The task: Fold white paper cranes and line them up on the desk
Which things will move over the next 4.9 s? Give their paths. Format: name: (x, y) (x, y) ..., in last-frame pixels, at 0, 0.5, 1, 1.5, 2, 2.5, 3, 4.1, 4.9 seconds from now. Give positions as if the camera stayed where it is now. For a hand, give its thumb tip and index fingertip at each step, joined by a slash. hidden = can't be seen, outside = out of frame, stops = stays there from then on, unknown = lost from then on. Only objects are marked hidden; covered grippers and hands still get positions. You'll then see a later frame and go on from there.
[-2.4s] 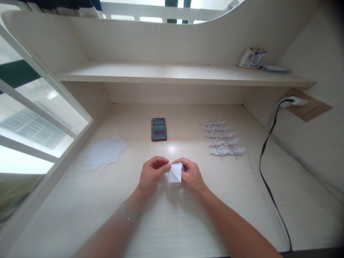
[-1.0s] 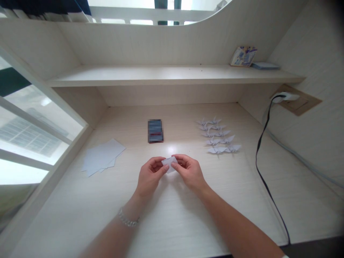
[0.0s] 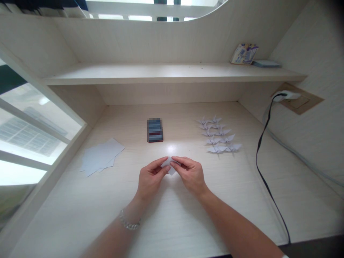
left hand: (169, 169)/(167, 159) (170, 169)/(167, 159) (170, 169)/(168, 159) (170, 169)/(168, 159) (171, 169)/(169, 159) (172, 170)/(170, 160) (172, 171)/(171, 162) (171, 166)/(172, 170) (178, 174)/(176, 171)
right hand: (173, 164)/(171, 159) (175, 164)/(170, 159) (175, 164)/(170, 159) (174, 163)/(171, 160) (174, 162)/(171, 159) (173, 163)/(172, 160) (173, 163)/(173, 161) (177, 158)/(180, 158) (179, 157)/(180, 157)

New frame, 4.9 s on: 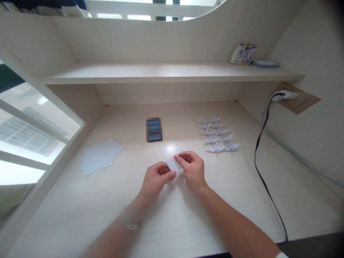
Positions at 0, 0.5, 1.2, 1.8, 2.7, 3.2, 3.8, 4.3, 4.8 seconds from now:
folded white origami paper: (174, 165) (175, 163) (176, 163) (175, 164) (170, 167) (168, 170) (164, 166) (165, 167) (166, 169)
left hand: (176, 173)/(174, 170) (176, 175)/(173, 166) (177, 172)/(178, 176) (175, 170)/(177, 177) (172, 168)/(172, 169) (167, 165)/(167, 164) (159, 160)/(159, 160) (161, 160)/(160, 160) (163, 161)/(163, 161)
right hand: (177, 156)/(179, 156) (180, 154)/(182, 154) (180, 154)/(182, 153) (178, 155)/(180, 155) (172, 162)/(174, 156) (169, 167)/(169, 158) (163, 168)/(167, 170) (166, 164)/(168, 166) (167, 162)/(168, 164)

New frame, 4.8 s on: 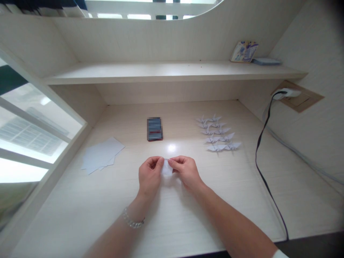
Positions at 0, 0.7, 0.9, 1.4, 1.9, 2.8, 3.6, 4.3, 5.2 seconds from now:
folded white origami paper: (167, 168) (165, 166) (167, 165) (164, 160) (167, 165) (170, 173) (170, 171) (168, 173) (156, 163)
left hand: (164, 159)/(163, 160) (161, 158)/(160, 158) (162, 159)/(162, 158) (165, 161)/(161, 156) (167, 163)/(167, 163) (169, 166)/(170, 166) (169, 166)/(169, 166) (167, 164)/(167, 164) (154, 156)/(153, 158)
right hand: (168, 161)/(169, 162) (174, 156)/(172, 156) (170, 160)/(171, 165) (169, 162)/(169, 165) (172, 163)/(172, 162) (172, 164)/(170, 166) (173, 162)/(171, 163) (171, 166)/(169, 168) (175, 165)/(174, 168)

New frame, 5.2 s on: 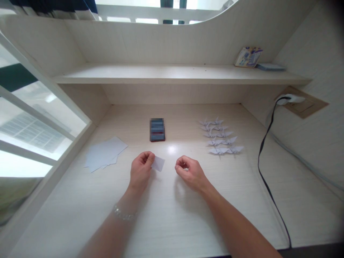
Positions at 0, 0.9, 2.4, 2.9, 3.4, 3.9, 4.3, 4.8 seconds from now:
folded white origami paper: (158, 163) (170, 160) (170, 174) stops
left hand: (157, 156)/(156, 158) (170, 164)/(169, 163) (169, 168)/(170, 167) (168, 169)/(168, 167) (167, 169)/(169, 169) (168, 171)/(170, 170) (168, 169)/(169, 168) (168, 167)/(170, 164)
right hand: (177, 166)/(176, 169) (174, 162)/(174, 163) (174, 169)/(171, 168) (173, 170)/(170, 166) (173, 171)/(170, 167) (175, 165)/(171, 169) stops

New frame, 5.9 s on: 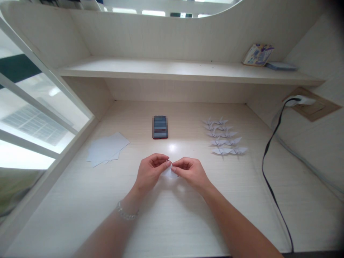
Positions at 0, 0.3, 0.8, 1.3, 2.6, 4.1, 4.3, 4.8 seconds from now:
left hand: (171, 165)/(169, 159) (171, 165)/(168, 160) (170, 163)/(169, 157) (171, 163)/(168, 157) (169, 164)/(166, 157) (169, 163)/(164, 155) stops

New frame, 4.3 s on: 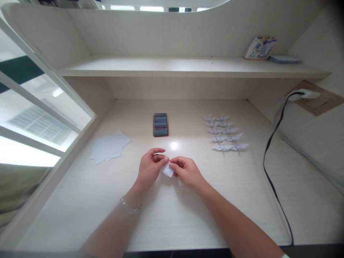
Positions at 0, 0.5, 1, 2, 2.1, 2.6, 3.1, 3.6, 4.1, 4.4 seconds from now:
folded white origami paper: (168, 170) (166, 166) (167, 163) (167, 168) (167, 168) (169, 168) (171, 173) (167, 167) (170, 172) (160, 160)
left hand: (169, 159)/(164, 151) (168, 158)/(163, 150) (168, 159)/(164, 151) (167, 158)/(163, 152) (168, 158)/(165, 152) (169, 158)/(170, 160) (173, 162)/(172, 165) (168, 158)/(167, 161) (170, 159)/(169, 162) (159, 151)/(158, 153)
right hand: (170, 165)/(167, 166) (172, 163)/(172, 169) (173, 161)/(172, 166) (172, 164)/(172, 168) (173, 163)/(172, 167) (174, 162)/(172, 166) (174, 165)/(173, 169) (175, 167)/(175, 170) (176, 169)/(176, 172) (175, 163)/(174, 166)

